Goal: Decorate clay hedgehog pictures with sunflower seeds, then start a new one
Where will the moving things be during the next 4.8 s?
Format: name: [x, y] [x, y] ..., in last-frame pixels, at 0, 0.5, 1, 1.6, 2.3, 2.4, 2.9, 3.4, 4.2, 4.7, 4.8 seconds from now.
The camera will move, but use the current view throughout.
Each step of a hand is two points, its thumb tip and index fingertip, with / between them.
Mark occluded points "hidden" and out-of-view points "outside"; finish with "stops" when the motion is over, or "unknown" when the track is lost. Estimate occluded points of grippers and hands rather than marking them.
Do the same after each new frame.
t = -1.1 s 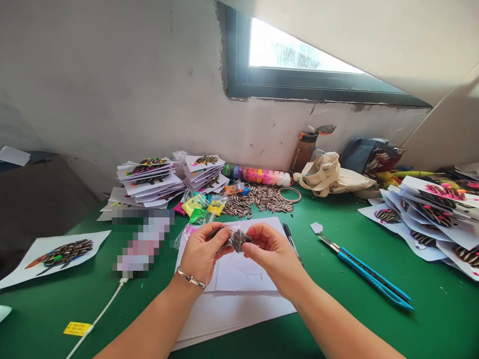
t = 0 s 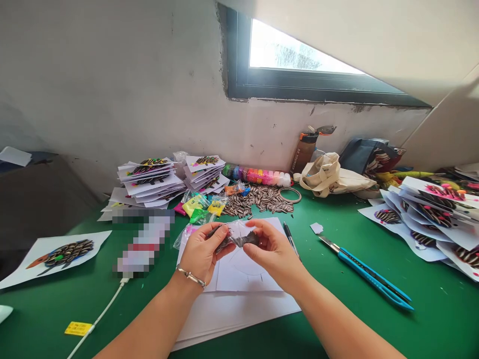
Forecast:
small plastic bag of dark clay: [232, 238] [228, 243] [229, 245] [211, 221] stops
piece of dark clay: [251, 238] [253, 246] [257, 249] hidden hidden hidden hidden hidden hidden hidden [258, 256]
left hand: [230, 227]/[226, 226] [234, 229]/[230, 230] [237, 232]/[233, 233] [211, 215]/[208, 213] [202, 211]/[201, 208] [208, 214]/[210, 212] [243, 222]/[271, 216] [228, 225]/[262, 218] unknown
right hand: [247, 247]/[247, 232] [246, 256]/[237, 243] [250, 256]/[248, 253] [264, 223]/[264, 227] [275, 214]/[265, 217] [274, 215]/[264, 214] [253, 242]/[257, 206] [237, 257]/[245, 214] [215, 345]/[202, 265] [241, 261]/[240, 219] [253, 239]/[256, 206]

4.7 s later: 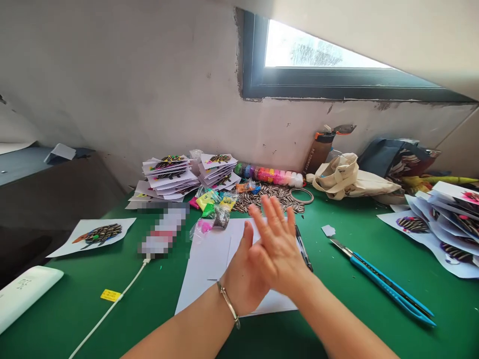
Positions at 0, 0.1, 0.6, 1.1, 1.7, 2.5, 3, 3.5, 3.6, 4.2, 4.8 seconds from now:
piece of dark clay: hidden [265, 249] [271, 247] [264, 232] [261, 234] [262, 236] [263, 237] [265, 237] [265, 237] [261, 239] [263, 233]
left hand: [249, 223]/[281, 221] [251, 220]/[284, 220] [273, 238]/[282, 235] [263, 222]/[271, 224] [276, 238]/[270, 235] [266, 230]/[264, 238] [267, 233]/[262, 237] [266, 227]/[264, 238] [269, 235]/[262, 240] [266, 231]/[262, 238] [262, 223]/[261, 236]
right hand: [249, 251]/[249, 212] [261, 233]/[265, 203] [273, 216]/[276, 199] [263, 239]/[254, 227] [266, 231]/[265, 243] [264, 233]/[265, 241] [259, 244]/[258, 251] [270, 227]/[271, 239] [269, 226]/[270, 241] [262, 236]/[263, 248] [267, 225]/[261, 232]

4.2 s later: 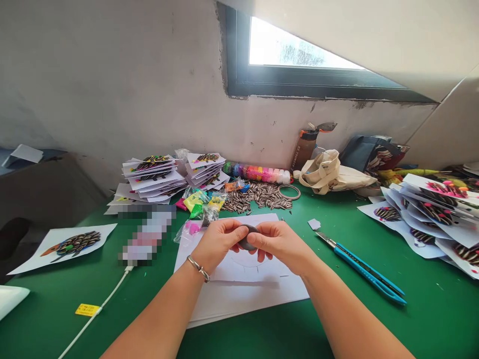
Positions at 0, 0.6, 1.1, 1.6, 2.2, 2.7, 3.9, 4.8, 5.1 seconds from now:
piece of dark clay: [248, 237] [250, 232] [248, 233] [246, 234] [249, 241] [254, 241] [247, 230] [246, 224] [247, 226]
left hand: [252, 229]/[249, 236] [248, 221]/[248, 235] [247, 221]/[244, 230] [249, 227]/[245, 232] [250, 223]/[247, 240] [257, 235]/[255, 227] [247, 223]/[245, 227] [239, 215]/[241, 228] [240, 216]/[241, 233]
right hand: [248, 234]/[250, 246] [253, 223]/[248, 230] [246, 235]/[241, 239] [247, 238]/[241, 241] [250, 228]/[251, 237] [251, 223]/[250, 228] [252, 225]/[248, 237] [251, 232]/[251, 238] [256, 222]/[254, 231]

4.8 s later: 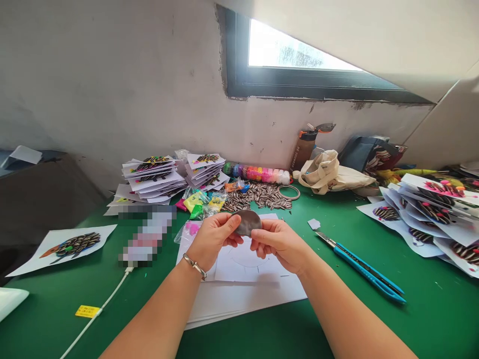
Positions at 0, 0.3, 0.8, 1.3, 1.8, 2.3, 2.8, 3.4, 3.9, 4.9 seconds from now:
piece of dark clay: [246, 223] [248, 226] [246, 230] [247, 250] [245, 247] [240, 248] [236, 248] [240, 250] [243, 252] [247, 252]
left hand: [240, 215]/[242, 228] [241, 216]/[242, 232] [240, 220]/[240, 237] [233, 246]/[230, 255] [230, 241]/[230, 251] [230, 238]/[230, 250] [228, 236]/[228, 250] [231, 247]/[231, 242] stops
right hand: [252, 231]/[252, 237] [256, 222]/[254, 230] [254, 227]/[254, 233] [255, 243]/[258, 253] [253, 241]/[251, 250] [245, 242]/[241, 251] [243, 242]/[239, 251] [248, 244]/[250, 255] [254, 246]/[257, 251] [263, 250]/[272, 257]

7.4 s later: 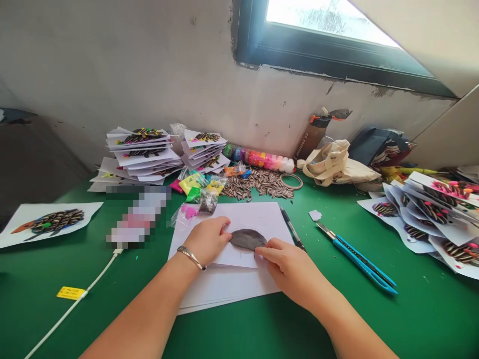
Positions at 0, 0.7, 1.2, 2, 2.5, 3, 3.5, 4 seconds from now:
right hand: [272, 257]/[256, 258] [267, 263]/[247, 257] [265, 261]/[245, 254] [270, 258]/[250, 255] [264, 261]/[243, 257] [262, 261]/[240, 250] [260, 260]/[237, 245] [259, 264]/[235, 246]

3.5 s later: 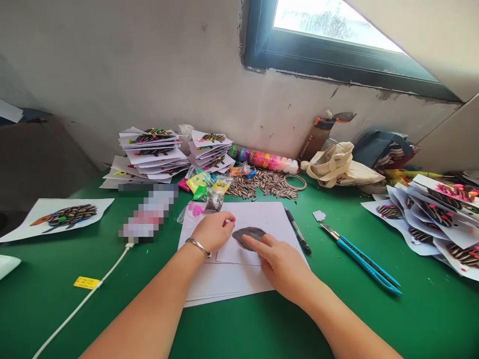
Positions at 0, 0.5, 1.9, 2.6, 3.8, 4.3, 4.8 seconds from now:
right hand: [266, 256]/[244, 241] [265, 260]/[241, 242] [261, 261]/[237, 241] [266, 247]/[244, 234] [264, 242]/[243, 233] [269, 239]/[244, 228] [269, 240]/[245, 229]

